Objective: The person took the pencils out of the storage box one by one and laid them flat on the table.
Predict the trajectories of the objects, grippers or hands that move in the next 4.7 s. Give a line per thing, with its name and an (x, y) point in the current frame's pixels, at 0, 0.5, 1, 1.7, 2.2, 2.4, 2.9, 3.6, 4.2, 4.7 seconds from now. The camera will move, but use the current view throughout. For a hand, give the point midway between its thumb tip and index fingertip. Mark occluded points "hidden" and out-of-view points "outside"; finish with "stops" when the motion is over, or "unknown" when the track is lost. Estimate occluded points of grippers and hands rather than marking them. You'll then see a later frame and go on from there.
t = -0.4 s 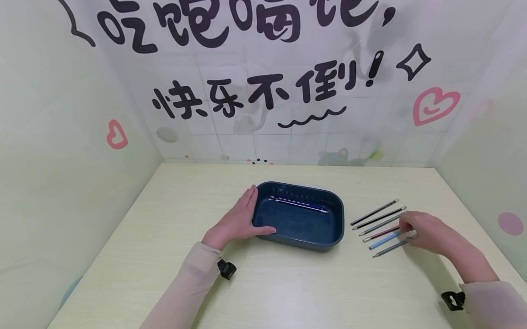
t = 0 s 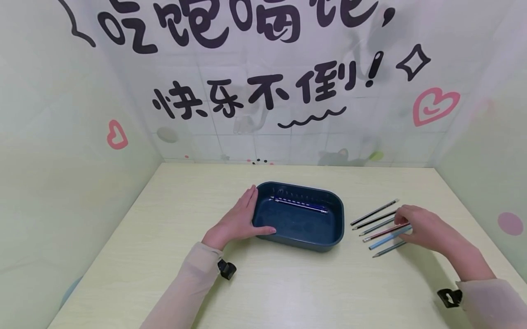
black pencil: (301, 204) (301, 204) (301, 204) (301, 204) (301, 204) (301, 204) (296, 204) (299, 216) (299, 213) (320, 215)
right hand: (389, 232) (374, 220) (349, 212) (313, 206) (296, 208) (293, 208) (292, 210) (296, 219) (296, 217) (311, 217)

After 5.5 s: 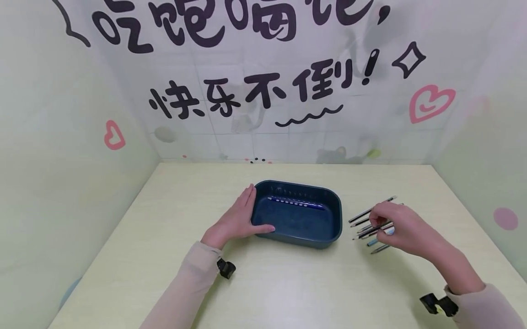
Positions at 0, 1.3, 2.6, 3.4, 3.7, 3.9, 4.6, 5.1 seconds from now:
black pencil: (377, 229) (398, 245) stops
right hand: (370, 229) (397, 243) (396, 242) (387, 234) (378, 228) (372, 225) (343, 210) (316, 206)

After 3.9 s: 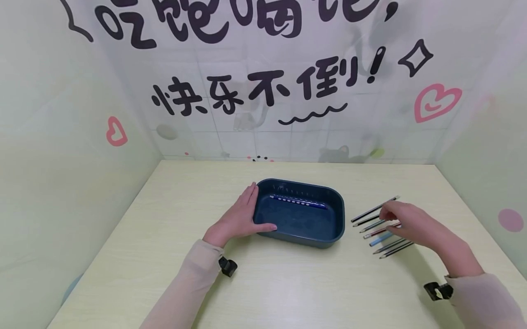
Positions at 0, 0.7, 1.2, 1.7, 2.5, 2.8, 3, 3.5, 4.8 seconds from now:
dark blue patterned pencil: (298, 201) (298, 201) (298, 201) (298, 201) (298, 204) (299, 210) (298, 212) (297, 211) (355, 216)
right hand: (375, 225) (346, 210) (319, 205) (299, 203) (299, 207) (299, 213) (298, 215) (299, 214) (353, 217)

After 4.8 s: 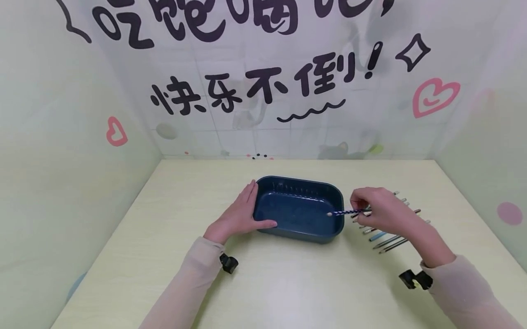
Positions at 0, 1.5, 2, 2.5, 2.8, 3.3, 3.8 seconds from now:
dark blue patterned pencil: (353, 212) (407, 247) (405, 253) stops
right hand: (352, 213) (408, 244) (409, 247) (408, 245) (409, 244) (408, 240) unknown

